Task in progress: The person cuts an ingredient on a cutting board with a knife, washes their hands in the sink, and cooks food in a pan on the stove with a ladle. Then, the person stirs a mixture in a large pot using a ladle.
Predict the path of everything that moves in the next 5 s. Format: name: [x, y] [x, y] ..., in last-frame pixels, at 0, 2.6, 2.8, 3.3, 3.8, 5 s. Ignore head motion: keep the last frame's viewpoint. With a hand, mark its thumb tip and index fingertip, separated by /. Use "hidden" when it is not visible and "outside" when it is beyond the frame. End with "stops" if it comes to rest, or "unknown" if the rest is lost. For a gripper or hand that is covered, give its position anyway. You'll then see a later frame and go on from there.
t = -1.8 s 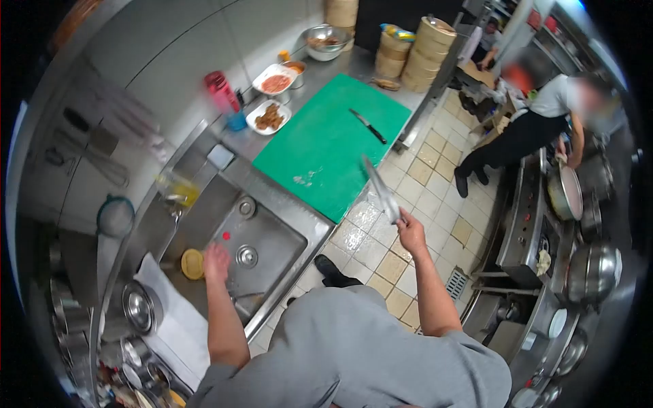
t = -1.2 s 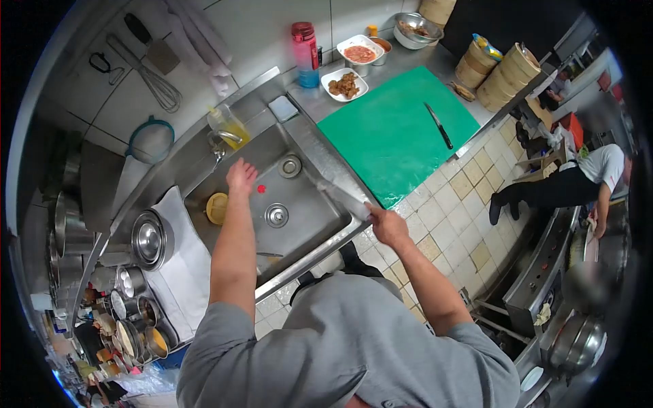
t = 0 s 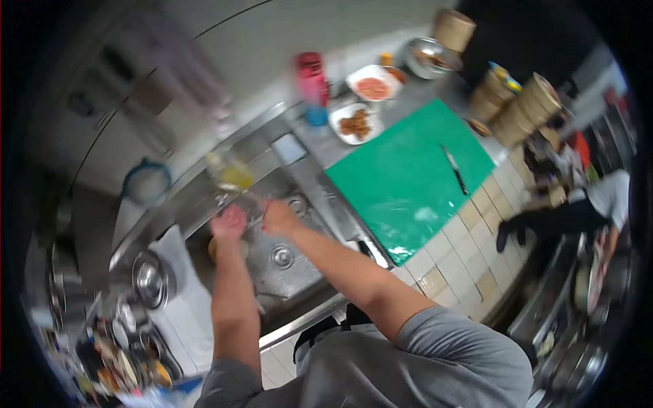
left hand: [211, 210]/[233, 205] [605, 280]/[603, 281] [574, 303]/[572, 303] [573, 325]/[570, 327] [551, 235]/[549, 231] [553, 289]/[552, 283]
right hand: [267, 217]/[266, 212] [535, 367]/[531, 371] [538, 363]/[535, 367] [496, 320]/[490, 321] [518, 356]/[515, 357] [469, 329]/[470, 324]

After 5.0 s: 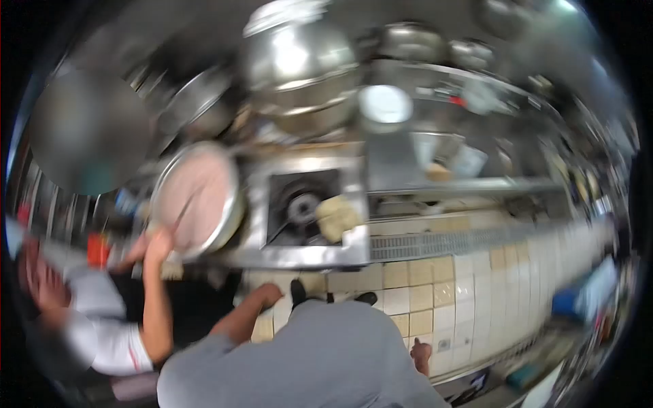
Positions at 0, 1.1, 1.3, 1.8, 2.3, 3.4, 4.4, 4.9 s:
domed steel steamer lid: [298, 56] [298, 56] [307, 49] [249, 23] [291, 35] hidden hidden [311, 42]
white cloth: [286, 14] [297, 8] [306, 3] outside outside hidden hidden [293, 9]
left hand: [286, 296]/[278, 296] [294, 7]/outside [300, 3]/outside outside outside [515, 223]/[510, 220] [606, 237]/[605, 237] [603, 206]/[603, 202]
right hand: [416, 340]/[413, 347] [446, 334]/[443, 334] [484, 290]/[482, 290] [487, 265]/[486, 266] [493, 254]/[492, 255] [519, 303]/[516, 308] [536, 342]/[533, 343] [584, 307]/[582, 307]

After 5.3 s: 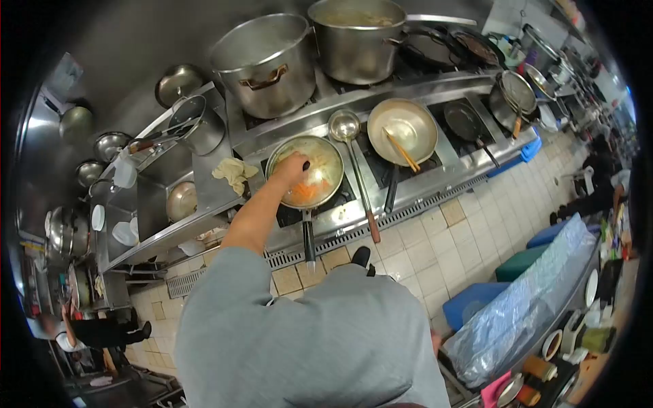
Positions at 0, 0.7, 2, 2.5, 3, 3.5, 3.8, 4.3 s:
glass pan lid: [305, 169] [316, 24] [321, 33] stops
left hand: [302, 175]/[306, 164] [319, 12]/[316, 9] [304, 387]/[291, 382] outside outside outside outside outside
right hand: [425, 336]/[422, 335] [464, 287]/[463, 287] [397, 286]/[398, 283] [360, 332]/[362, 328] [366, 336]/[368, 333] [375, 330]/[377, 329] [376, 332]/[376, 330] [384, 326]/[388, 325]

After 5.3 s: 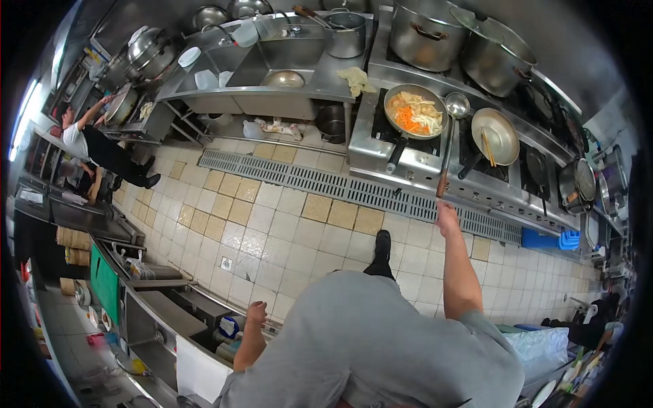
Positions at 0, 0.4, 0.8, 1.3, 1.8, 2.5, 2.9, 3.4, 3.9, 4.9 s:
steel ladle with wooden handle: [450, 145] [455, 135] [453, 134] [435, 140] [453, 146] [438, 146] [439, 140] [442, 140] [434, 137] [424, 137]
left hand: [266, 303]/[264, 302] [304, 266]/[298, 266] [372, 166]/[369, 169] [403, 154]/[400, 157] [404, 154]/[401, 156] [404, 156]/[402, 158] [408, 156]/[406, 158] [409, 155]/[406, 159] [409, 156]/[407, 159] [403, 155]/[400, 158]
right hand: [437, 201]/[438, 203] [450, 157]/[448, 162] [452, 166]/[451, 166] [440, 153]/[442, 146] [461, 169]/[463, 154] [451, 171]/[455, 158] [443, 160]/[446, 150] [442, 159]/[446, 149] [440, 137]/[433, 139] [432, 151]/[434, 138]

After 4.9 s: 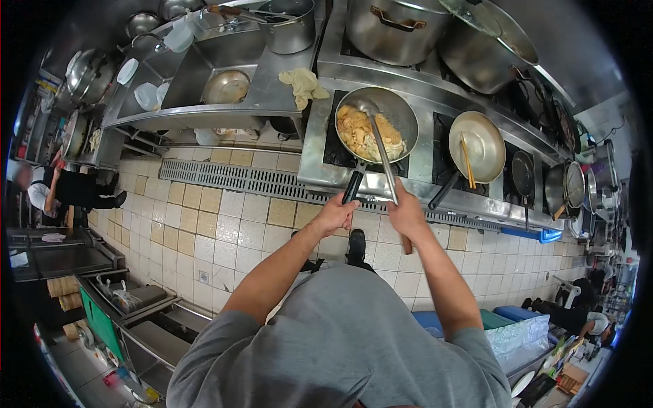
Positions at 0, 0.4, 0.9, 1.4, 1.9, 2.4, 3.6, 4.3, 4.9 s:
steel ladle with wooden handle: [387, 166] [402, 157] [422, 147] [424, 151] [405, 185] [422, 179] [418, 148] [412, 182] [426, 196]
right hand: [395, 199]/[398, 179] [438, 202]/[430, 174] [459, 191]/[448, 166] [442, 196]/[440, 170] [401, 206]/[402, 206] [428, 227]/[428, 206] [442, 184]/[437, 162] [406, 215]/[405, 203] [447, 241]/[446, 218]

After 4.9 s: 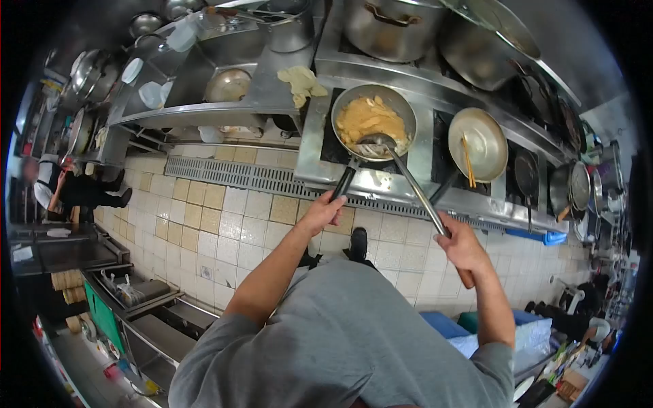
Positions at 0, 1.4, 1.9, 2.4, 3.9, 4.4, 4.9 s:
steel ladle with wooden handle: [418, 194] [220, 84] [188, 38] [184, 33] [229, 90] [352, 141] [419, 156]
left hand: [342, 199]/[342, 199] [195, 21]/[197, 22] [225, 19]/[228, 19] [227, 19]/[231, 19] [193, 66]/[192, 60] [206, 80]/[205, 68] [202, 129]/[197, 117]
right hand: [439, 241]/[438, 216] [203, 114]/[215, 115] [174, 48]/[181, 53] [169, 40]/[178, 46] [211, 118]/[217, 114] [317, 180]/[331, 173] [402, 186]/[403, 181]

